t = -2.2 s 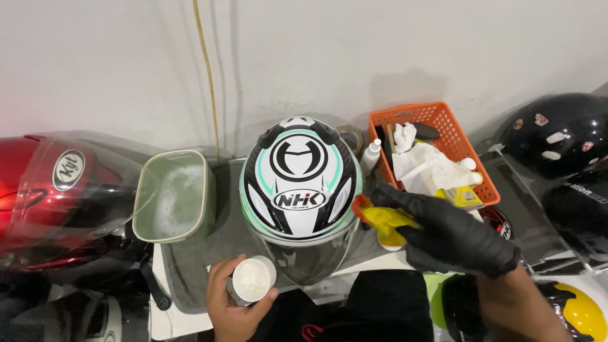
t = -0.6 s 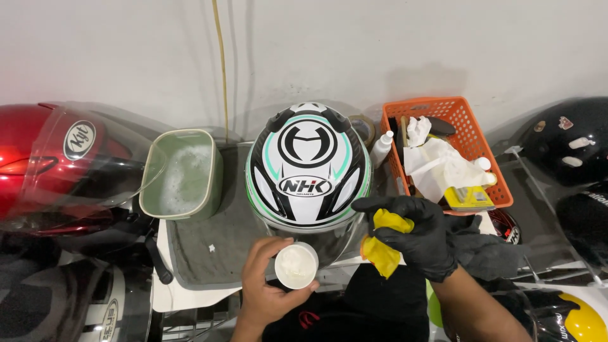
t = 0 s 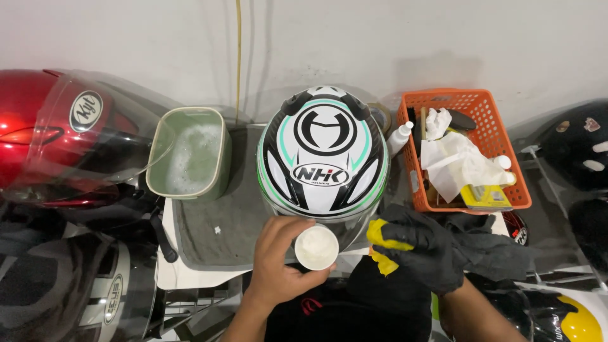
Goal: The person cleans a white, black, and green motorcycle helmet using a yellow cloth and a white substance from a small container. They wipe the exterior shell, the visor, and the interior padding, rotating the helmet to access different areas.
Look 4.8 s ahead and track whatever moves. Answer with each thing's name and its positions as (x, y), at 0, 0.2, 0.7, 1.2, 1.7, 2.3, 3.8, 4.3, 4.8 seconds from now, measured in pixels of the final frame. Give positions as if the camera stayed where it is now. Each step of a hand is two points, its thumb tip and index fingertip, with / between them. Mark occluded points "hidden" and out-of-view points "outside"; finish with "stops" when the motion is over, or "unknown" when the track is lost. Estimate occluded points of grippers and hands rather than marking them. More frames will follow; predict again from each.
white, black and green NHK helmet: (323, 158) (323, 158) (323, 158) (323, 158) (323, 158) (323, 158) (328, 148) (340, 136) (330, 134)
yellow cloth: (383, 244) (373, 244) (342, 235) (385, 232) (433, 219) (424, 146) (421, 147) (425, 147) (422, 89)
small white container of paste: (316, 247) (319, 244) (317, 245) (313, 240) (236, 229) (228, 222) stops
left hand: (329, 263)/(313, 223) (327, 261)/(318, 220) (321, 264)/(322, 216) (317, 261)/(313, 214) (252, 243)/(231, 215) (299, 275)/(265, 249) (261, 210)/(210, 175) (277, 203)/(249, 183) (293, 202)/(291, 189)
right hand: (382, 255)/(383, 236) (378, 256)/(364, 241) (356, 244)/(331, 229) (383, 237)/(367, 219) (441, 205)/(422, 179) (442, 124)/(426, 116) (434, 119)/(436, 114) (444, 124)/(445, 119) (437, 66)/(438, 34)

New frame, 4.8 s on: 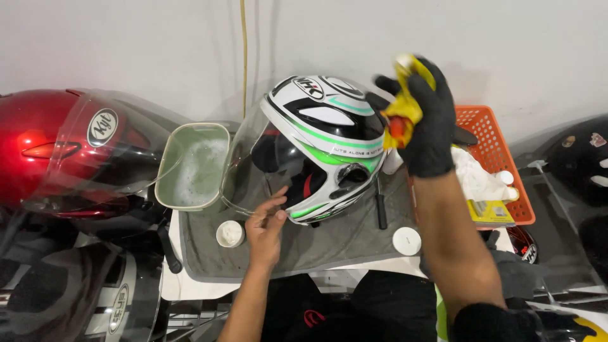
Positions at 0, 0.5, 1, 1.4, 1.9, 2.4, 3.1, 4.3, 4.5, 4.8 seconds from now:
white, black and green NHK helmet: (321, 149) (314, 151) (305, 152) (303, 151) (302, 154) (300, 159) (304, 165) (301, 165) stops
yellow cloth: (404, 106) (333, 75) (326, 80) (337, 75) (331, 74) (336, 74) (342, 75) (353, 88) stops
left hand: (286, 214)/(286, 201) (269, 219)/(257, 193) (278, 221)/(234, 174) (268, 219)/(230, 164) (280, 219)/(236, 152) (281, 194)/(242, 144) (314, 226)/(315, 192) (287, 214)/(303, 186) (285, 213)/(305, 186) (291, 212)/(314, 178)
right hand: (414, 86)/(415, 57) (328, 49)/(317, 32) (324, 58)/(312, 36) (342, 49)/(330, 28) (333, 47)/(322, 30) (340, 47)/(329, 28) (346, 47)/(337, 34) (353, 63)/(348, 55) (350, 63)/(345, 54) (347, 62)/(342, 53)

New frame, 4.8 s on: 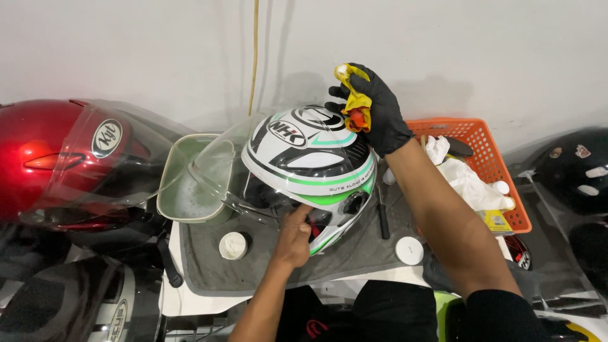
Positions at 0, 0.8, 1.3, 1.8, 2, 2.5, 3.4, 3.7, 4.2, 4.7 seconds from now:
white, black and green NHK helmet: (309, 176) (308, 176) (307, 180) (308, 171) (312, 172) (325, 181) (319, 177) (317, 176) (318, 174) (324, 177)
yellow cloth: (355, 99) (352, 99) (353, 100) (433, 188) (418, 230) (372, 228) (368, 214) (364, 213) (365, 212) (371, 213)
left hand: (300, 221)/(319, 187) (298, 206)/(319, 186) (300, 214)/(319, 185) (332, 244)/(322, 193) (306, 226)/(308, 182) (300, 226)/(303, 177) (317, 228)/(293, 193) (327, 237)/(282, 195) (301, 252)/(306, 247) (311, 211)/(300, 181)
right hand: (354, 75)/(349, 66) (352, 75)/(346, 67) (353, 73)/(347, 66) (438, 157)/(434, 145) (414, 209)/(409, 190) (379, 232)/(371, 208) (374, 202)/(373, 182) (370, 213)/(362, 191) (371, 211)/(363, 190) (376, 213)/(369, 192)

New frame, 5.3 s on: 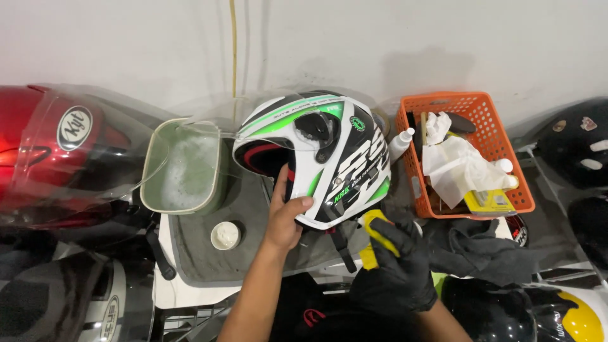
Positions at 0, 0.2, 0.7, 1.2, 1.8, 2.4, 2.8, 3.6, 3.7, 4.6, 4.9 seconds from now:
yellow cloth: (376, 238) (365, 236) (364, 235) (376, 224) (360, 240) (374, 233) (372, 226) (378, 213) (361, 232) (362, 233) (371, 220)
left hand: (306, 204)/(297, 163) (313, 207)/(301, 163) (319, 208)/(302, 167) (320, 210)/(303, 168) stops
right hand: (374, 248)/(373, 225) (365, 253)/(362, 229) (365, 250)/(362, 229) (377, 238)/(373, 213) (360, 257)/(358, 235) (378, 244)/(375, 219) (370, 247)/(367, 219) (367, 235)/(370, 212) (363, 247)/(358, 226) (359, 243)/(357, 227) (373, 234)/(372, 212)

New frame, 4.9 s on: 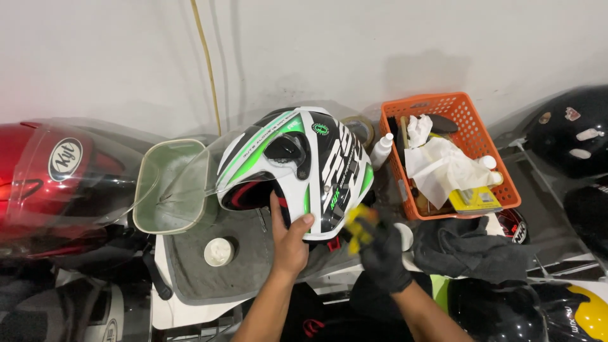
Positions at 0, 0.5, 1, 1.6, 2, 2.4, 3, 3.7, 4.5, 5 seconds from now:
yellow cloth: (358, 227) (363, 226) (362, 223) (352, 237) (355, 239) (361, 236) (393, 233) (358, 239) (367, 231) (376, 222)
left hand: (307, 221)/(286, 183) (310, 220)/(289, 185) (311, 219)/(283, 192) (310, 219)/(291, 186) (315, 220)/(293, 183) (326, 216)/(294, 182) (318, 217)/(294, 181) (319, 219)/(297, 183) stops
right hand: (363, 241)/(358, 219) (362, 239)/(362, 218) (360, 234)/(360, 212) (363, 248)/(352, 228) (364, 256)/(349, 233) (365, 247)/(354, 228) (386, 245)/(387, 227) (355, 248)/(351, 234) (366, 237)/(362, 220) (371, 226)/(370, 214)

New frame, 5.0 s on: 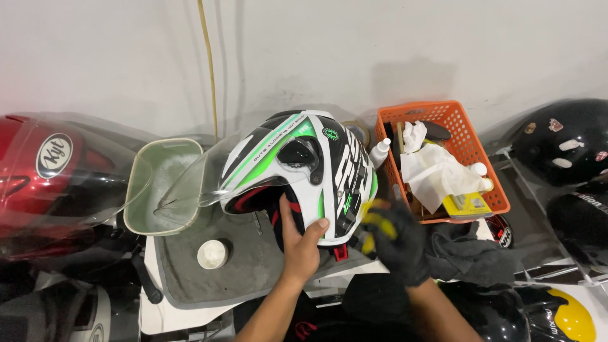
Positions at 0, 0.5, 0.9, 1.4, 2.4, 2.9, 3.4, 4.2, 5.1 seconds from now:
yellow cloth: (375, 224) (356, 242) (372, 214) (374, 212) (367, 232) (363, 238) (364, 240) (372, 227) (417, 229)
right hand: (370, 228)/(370, 215) (354, 255)/(350, 238) (368, 219)/(373, 199) (373, 225)/(375, 201) (366, 237)/(374, 219) (365, 249)/(367, 231) (364, 251)/(365, 228) (375, 237)/(370, 216) (418, 219)/(413, 207)

